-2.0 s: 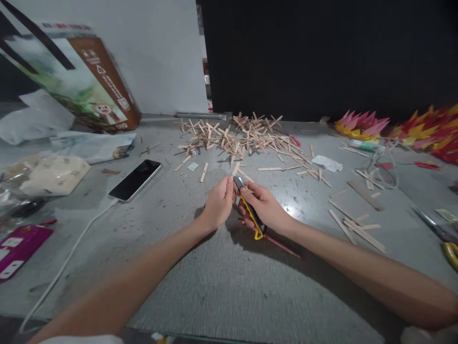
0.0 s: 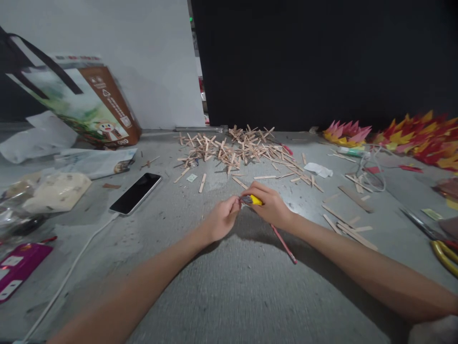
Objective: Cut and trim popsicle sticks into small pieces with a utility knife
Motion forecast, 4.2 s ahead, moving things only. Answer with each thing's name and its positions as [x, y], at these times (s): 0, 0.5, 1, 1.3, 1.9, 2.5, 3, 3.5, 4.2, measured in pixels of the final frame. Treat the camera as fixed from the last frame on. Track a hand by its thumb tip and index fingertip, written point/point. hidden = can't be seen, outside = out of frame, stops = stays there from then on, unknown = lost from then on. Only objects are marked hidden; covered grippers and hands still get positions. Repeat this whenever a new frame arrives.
yellow utility knife: [256, 201] [250, 201] [260, 190] [260, 185] [259, 185] [262, 183] [268, 185] stops
wooden popsicle stick: [240, 202] [235, 203] [224, 179] [219, 188] [227, 188] stops
wooden popsicle stick: [203, 183] [203, 183] [203, 183] [203, 183] [203, 182] [215, 190] [239, 198] [241, 199] [240, 204]
left hand: [241, 203]/[236, 214] [239, 204]/[238, 213] [221, 186]/[224, 197] [219, 189]/[222, 189] [202, 184]/[199, 185] [220, 183]/[221, 187] [235, 194]/[236, 200] [238, 195]/[237, 203] [244, 203]/[241, 207]
right hand: [249, 200]/[240, 198] [244, 201]/[240, 198] [251, 189]/[249, 186] [258, 187]/[259, 185] [251, 186]/[255, 181] [258, 182]/[258, 175] [248, 194]/[246, 195] [249, 193]/[250, 196] [250, 194]/[252, 201]

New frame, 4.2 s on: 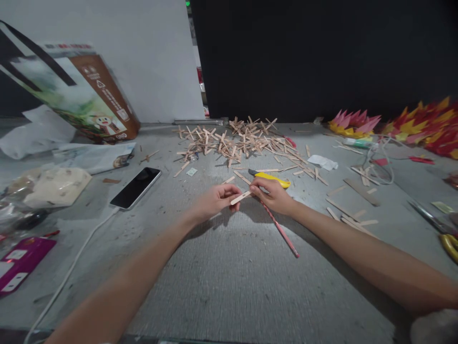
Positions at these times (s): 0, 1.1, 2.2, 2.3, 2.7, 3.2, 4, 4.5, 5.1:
wooden popsicle stick: [227, 181] [227, 181] [224, 182] [224, 180] [224, 180] [226, 184] [232, 190] [235, 188] [240, 181]
wooden popsicle stick: [240, 198] [246, 189] [244, 176] [244, 176] [244, 176] [245, 177] [246, 176] [236, 182] [239, 181]
left hand: [244, 197]/[241, 201] [227, 180]/[226, 184] [218, 185]/[218, 187] [219, 183]/[220, 183] [219, 183]/[221, 184] [227, 182]/[227, 182] [235, 190]/[235, 190] [241, 190]/[241, 191] [241, 190]/[240, 186]
right hand: [251, 188]/[253, 194] [258, 180]/[260, 189] [259, 174]/[259, 181] [259, 174]/[259, 181] [258, 174]/[259, 181] [259, 174]/[259, 182] [257, 177]/[262, 192] [250, 184]/[257, 199] [248, 190]/[238, 185]

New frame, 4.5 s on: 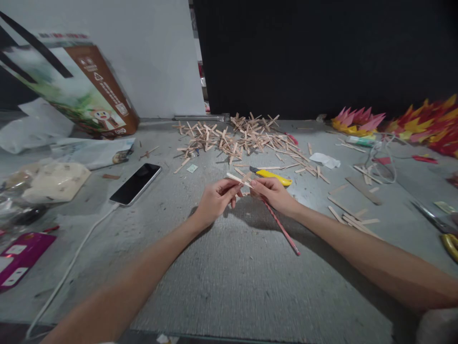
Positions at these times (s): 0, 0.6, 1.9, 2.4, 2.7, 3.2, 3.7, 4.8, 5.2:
wooden popsicle stick: [237, 185] [242, 178] [224, 174] [219, 176] stops
wooden popsicle stick: [238, 180] [241, 178] [255, 162] [253, 163] [249, 166] [247, 170] [246, 172] [241, 179] [240, 180]
wooden popsicle stick: [233, 197] [233, 197] [233, 197] [239, 192] [241, 182] [244, 179] stops
left hand: [242, 187]/[243, 189] [243, 188]/[242, 184] [231, 187]/[230, 186] [232, 189]/[234, 190] [237, 186]/[237, 184] [239, 187]/[238, 186] stops
right hand: [252, 181]/[258, 197] [250, 188]/[239, 183] [261, 173]/[257, 181] [260, 174]/[254, 176] [258, 176]/[251, 175] [256, 179]/[249, 176] [256, 181]/[248, 180] [250, 190]/[242, 185] [249, 193]/[238, 185]

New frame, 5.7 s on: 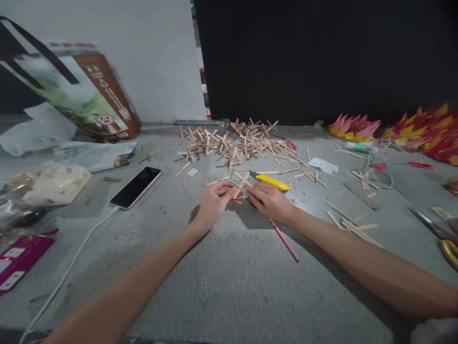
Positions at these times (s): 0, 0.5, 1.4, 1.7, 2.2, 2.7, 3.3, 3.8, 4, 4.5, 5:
wooden popsicle stick: [218, 181] [219, 181] [235, 186] [239, 187] [238, 188] [241, 187] [240, 186] [241, 187] [241, 187] [242, 188] [244, 192]
wooden popsicle stick: [243, 183] [241, 185] [241, 188] [242, 190] [240, 195] [236, 185] [236, 186] [237, 187] [237, 188] [240, 192] [244, 194]
left hand: [240, 188]/[235, 190] [215, 185]/[215, 184] [232, 186]/[232, 190] [234, 186]/[234, 191] [231, 185]/[234, 186] [234, 191]/[236, 193] [233, 190]/[235, 191] [233, 191]/[237, 191] [234, 191]/[237, 193] [237, 193]/[239, 196] [241, 199]/[244, 200]
right hand: [249, 196]/[240, 190] [249, 192]/[242, 189] [249, 191]/[248, 187] [250, 192]/[247, 178] [252, 190]/[249, 185] [256, 186]/[254, 182] [254, 185]/[251, 187] [254, 185]/[251, 188] [255, 185]/[250, 185] stops

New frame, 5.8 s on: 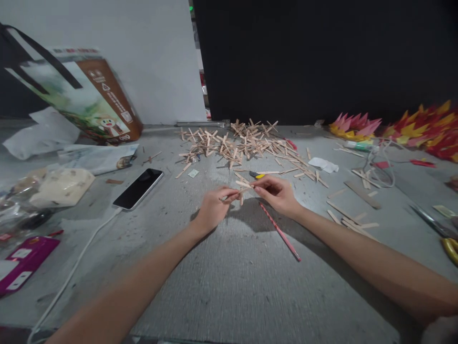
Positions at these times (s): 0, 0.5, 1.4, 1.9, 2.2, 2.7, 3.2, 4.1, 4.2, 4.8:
wooden popsicle stick: [245, 185] [241, 189] [246, 194] stops
left hand: [239, 196]/[241, 197] [241, 195]/[244, 197] [231, 192]/[235, 171] [248, 210]/[246, 175] [247, 205]/[247, 180] [244, 199]/[240, 178] [242, 196]/[244, 177] [243, 194]/[243, 178] stops
right hand: [254, 189]/[251, 188] [249, 194]/[246, 189] [248, 194]/[246, 196] [248, 196]/[247, 199] [248, 196]/[246, 199] [249, 193]/[246, 195] [249, 192]/[246, 195] [248, 193]/[242, 191] stops

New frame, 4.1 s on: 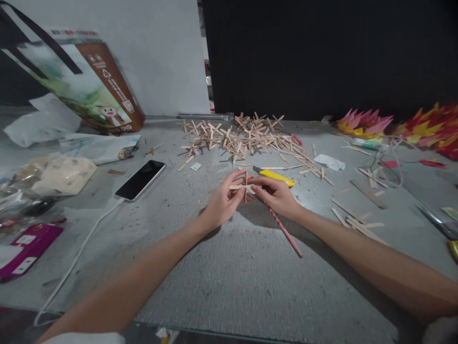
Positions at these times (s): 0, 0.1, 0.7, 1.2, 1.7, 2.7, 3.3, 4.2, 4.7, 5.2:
wooden popsicle stick: [243, 186] [242, 187] [243, 186] [242, 188] [243, 187] [252, 182] [252, 184] [251, 186] [249, 186] [248, 193]
wooden popsicle stick: [248, 189] [248, 189] [248, 190] [249, 191] [250, 190] [257, 179] [256, 182] [254, 180] [253, 178] [251, 186]
wooden popsicle stick: [246, 186] [247, 186] [246, 186] [246, 187] [248, 187] [252, 186] [251, 189] [250, 190] [247, 189] [246, 196]
left hand: [246, 188]/[247, 173] [247, 188]/[248, 174] [246, 186]/[248, 173] [249, 186]/[248, 174] [250, 187]/[249, 173] [250, 186]/[242, 175] [253, 185]/[253, 195] [254, 187]/[252, 196] [252, 187]/[239, 184] [251, 184]/[248, 190]
right hand: [252, 188]/[245, 186] [252, 187]/[245, 186] [251, 188]/[245, 186] [251, 188]/[246, 187] [251, 187]/[248, 186] [257, 184]/[255, 186] [257, 188]/[256, 189] [254, 190]/[252, 191] [254, 189]/[250, 191] [256, 184]/[251, 188]

